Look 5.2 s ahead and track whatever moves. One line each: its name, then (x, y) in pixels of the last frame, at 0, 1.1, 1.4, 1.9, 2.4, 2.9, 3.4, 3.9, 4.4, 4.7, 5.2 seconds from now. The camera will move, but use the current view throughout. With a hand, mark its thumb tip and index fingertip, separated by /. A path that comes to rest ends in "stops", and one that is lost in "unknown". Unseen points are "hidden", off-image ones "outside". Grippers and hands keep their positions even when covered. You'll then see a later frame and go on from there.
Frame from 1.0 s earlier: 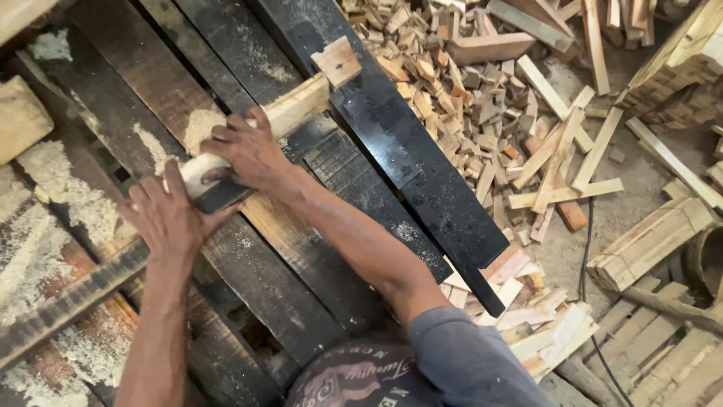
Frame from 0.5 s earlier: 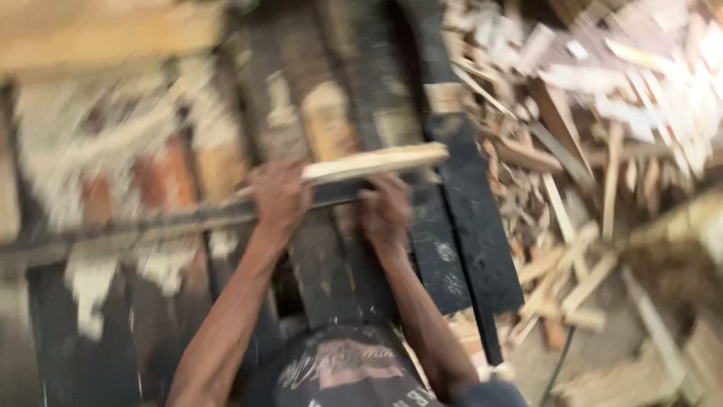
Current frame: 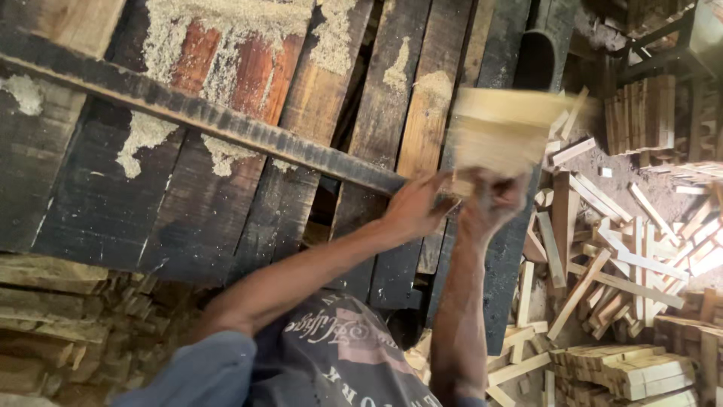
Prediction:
pale wooden board: (503, 138) (402, 147) (412, 122) (429, 142) outside hidden hidden hidden hidden hidden hidden
long orange-tan wooden plank: outside outside outside outside outside outside (299, 63) (356, 127) (359, 105) (365, 90) (413, 159)
sliding slatted saw table with fence: (254, 136) (300, 132) (312, 106) (284, 119) (252, 139) (252, 139) (290, 148) (272, 113) (262, 85) (254, 80) (291, 125)
black hinged board with handle: (514, 232) (514, 232) (514, 232) (514, 232) (514, 232) (507, 250) (520, 243) stops
left hand: (454, 204)/(448, 179) (365, 178)/(388, 124) (375, 155)/(403, 95) (373, 145)/(391, 112) outside outside (314, 72)/(322, 60) (380, 176)/(399, 131) (367, 160)/(395, 96) (377, 154)/(409, 85) (411, 157)/(419, 136)
right hand: (481, 170)/(500, 157) (384, 151)/(409, 126) (394, 121)/(414, 102) (391, 142)/(408, 121) (471, 351)/(470, 354) (455, 370)/(452, 378) (419, 237)/(441, 232) (407, 153)/(422, 137) (416, 132)/(433, 115) (420, 119)/(440, 101) (478, 213)/(487, 207)

